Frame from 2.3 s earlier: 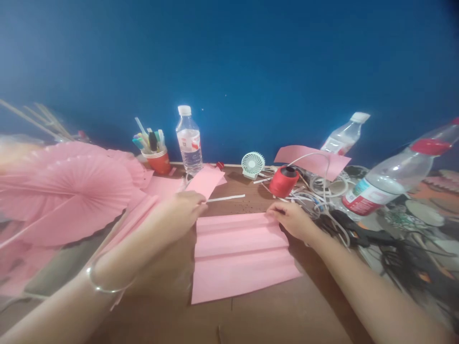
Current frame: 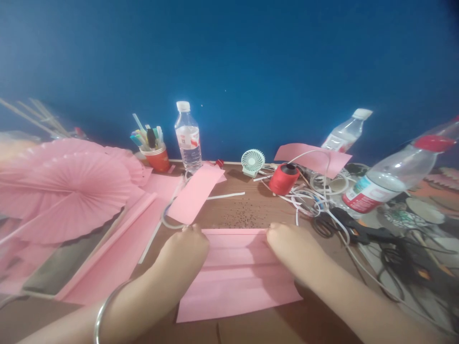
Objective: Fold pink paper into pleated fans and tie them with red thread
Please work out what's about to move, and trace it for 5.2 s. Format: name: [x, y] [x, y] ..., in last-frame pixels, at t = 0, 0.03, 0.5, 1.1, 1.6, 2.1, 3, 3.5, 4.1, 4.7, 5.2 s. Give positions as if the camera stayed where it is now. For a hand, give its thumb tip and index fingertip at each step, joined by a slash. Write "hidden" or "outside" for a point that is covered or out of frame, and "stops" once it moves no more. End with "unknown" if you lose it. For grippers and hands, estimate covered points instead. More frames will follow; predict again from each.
creased pink paper sheet: [237, 273] [237, 274] [236, 273] [239, 278] [242, 270] [236, 250] [236, 262] [237, 268] stops
right hand: [279, 238]/[275, 245] [279, 238]/[275, 245] [254, 236]/[251, 237] [243, 238]/[243, 241] [247, 231]/[248, 235] [269, 213]/[265, 212] [255, 239]/[258, 240] [246, 239]/[247, 237] [249, 237]/[250, 236] [244, 243]/[246, 235] [250, 241]/[255, 242]

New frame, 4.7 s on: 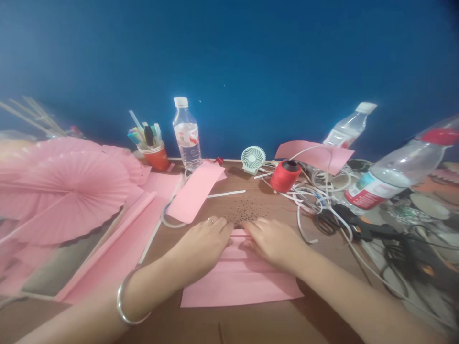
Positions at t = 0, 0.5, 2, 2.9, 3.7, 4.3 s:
creased pink paper sheet: [240, 269] [240, 269] [234, 245] [242, 228] [242, 231] [241, 245]
left hand: [227, 239]/[226, 237] [219, 242]/[224, 247] [216, 219]/[216, 225] [205, 210]/[209, 207] [212, 209]/[218, 210] [223, 222]/[227, 225]
right hand: [245, 242]/[247, 233] [251, 239]/[256, 240] [267, 216]/[266, 223] [275, 205]/[275, 210] [260, 216]/[257, 217] [255, 222]/[253, 228]

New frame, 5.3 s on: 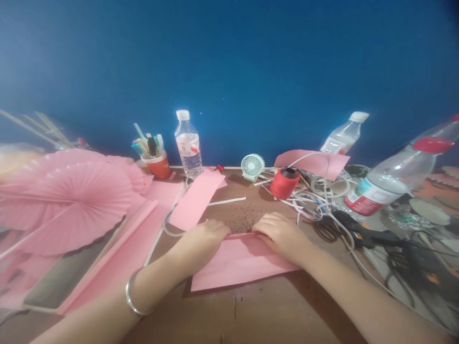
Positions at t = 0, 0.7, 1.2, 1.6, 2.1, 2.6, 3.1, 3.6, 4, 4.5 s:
creased pink paper sheet: [242, 260] [242, 262] [242, 257] [243, 262] [241, 268] [240, 269] [241, 267] [244, 257] [238, 253] [238, 251]
left hand: [220, 236]/[226, 239] [216, 244]/[224, 249] [201, 246]/[205, 251] [209, 251]/[216, 253] [218, 244]/[221, 251] [225, 248]/[224, 250] [226, 248]/[225, 253] [204, 228]/[201, 236] [218, 232]/[221, 237] [220, 231]/[222, 237]
right hand: [256, 233]/[255, 235] [259, 239]/[262, 243] [262, 234]/[260, 238] [267, 236]/[263, 240] [252, 240]/[250, 241] [243, 254]/[255, 244] [251, 243]/[255, 250] [257, 240]/[261, 245] [265, 232]/[269, 240] [255, 234]/[252, 237]

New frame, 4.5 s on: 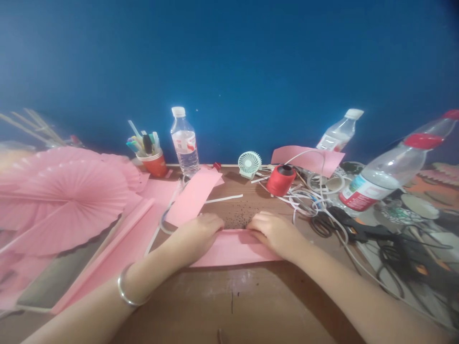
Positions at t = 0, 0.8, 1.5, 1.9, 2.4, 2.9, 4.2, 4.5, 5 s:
creased pink paper sheet: [235, 247] [238, 256] [237, 251] [238, 254] [236, 252] [237, 251] [241, 252] [241, 256] [247, 247]
left hand: [217, 229]/[219, 234] [204, 243]/[212, 250] [199, 247]/[203, 250] [211, 244]/[221, 244] [212, 238]/[220, 239] [229, 242]/[224, 242] [233, 242]/[231, 247] [233, 240]/[237, 246] [227, 233]/[233, 234]
right hand: [252, 231]/[249, 234] [257, 241]/[262, 248] [268, 233]/[267, 240] [252, 239]/[250, 242] [247, 235]/[246, 239] [245, 242]/[245, 231] [243, 238]/[247, 244] [245, 238]/[248, 248] [245, 233]/[246, 243]

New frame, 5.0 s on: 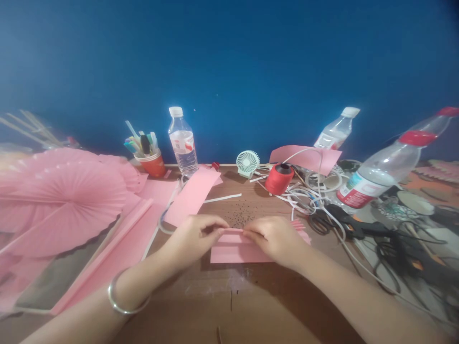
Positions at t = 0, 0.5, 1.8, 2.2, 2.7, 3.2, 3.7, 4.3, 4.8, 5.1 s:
creased pink paper sheet: [245, 246] [234, 242] [236, 241] [234, 247] [235, 245] [237, 247] [239, 247] [236, 243] stops
left hand: [225, 232]/[231, 233] [217, 226]/[216, 232] [221, 239]/[225, 233] [224, 246]/[223, 242] [218, 239]/[219, 244] [208, 252]/[218, 253] [193, 257]/[208, 242] [215, 240]/[220, 242] stops
right hand: [243, 232]/[245, 241] [249, 226]/[254, 233] [259, 224]/[262, 230] [245, 241]/[241, 237] [248, 237]/[248, 239] [247, 243]/[249, 250] [266, 243]/[266, 246] [247, 237]/[242, 238] [246, 242]/[245, 244] [247, 240]/[244, 242]

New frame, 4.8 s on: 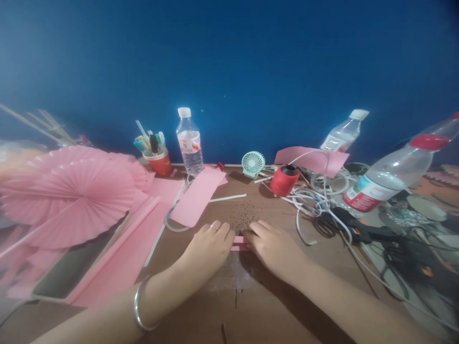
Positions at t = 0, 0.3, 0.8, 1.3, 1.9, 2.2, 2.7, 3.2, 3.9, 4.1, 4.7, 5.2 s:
creased pink paper sheet: [240, 243] [242, 242] [242, 243] [241, 251] [243, 245] [242, 242] [243, 243] [242, 245] [242, 247] [242, 241] [242, 229] [242, 217]
left hand: [223, 241]/[226, 243] [224, 239]/[226, 242] [232, 246]/[227, 243] [238, 254]/[228, 257] [234, 249]/[226, 246] [237, 244]/[226, 245] [238, 245]/[230, 251] [237, 248]/[243, 251] [239, 247]/[231, 260] [235, 241]/[228, 253] [220, 227]/[210, 243] [213, 211]/[203, 224]
right hand: [251, 241]/[250, 243] [253, 239]/[250, 241] [250, 245]/[255, 243] [249, 254]/[258, 251] [255, 248]/[259, 246] [253, 242]/[261, 248] [251, 243]/[256, 250] [252, 245]/[259, 250] [243, 246]/[252, 252] [257, 240]/[262, 247] [268, 226]/[275, 238] [276, 216]/[280, 228]

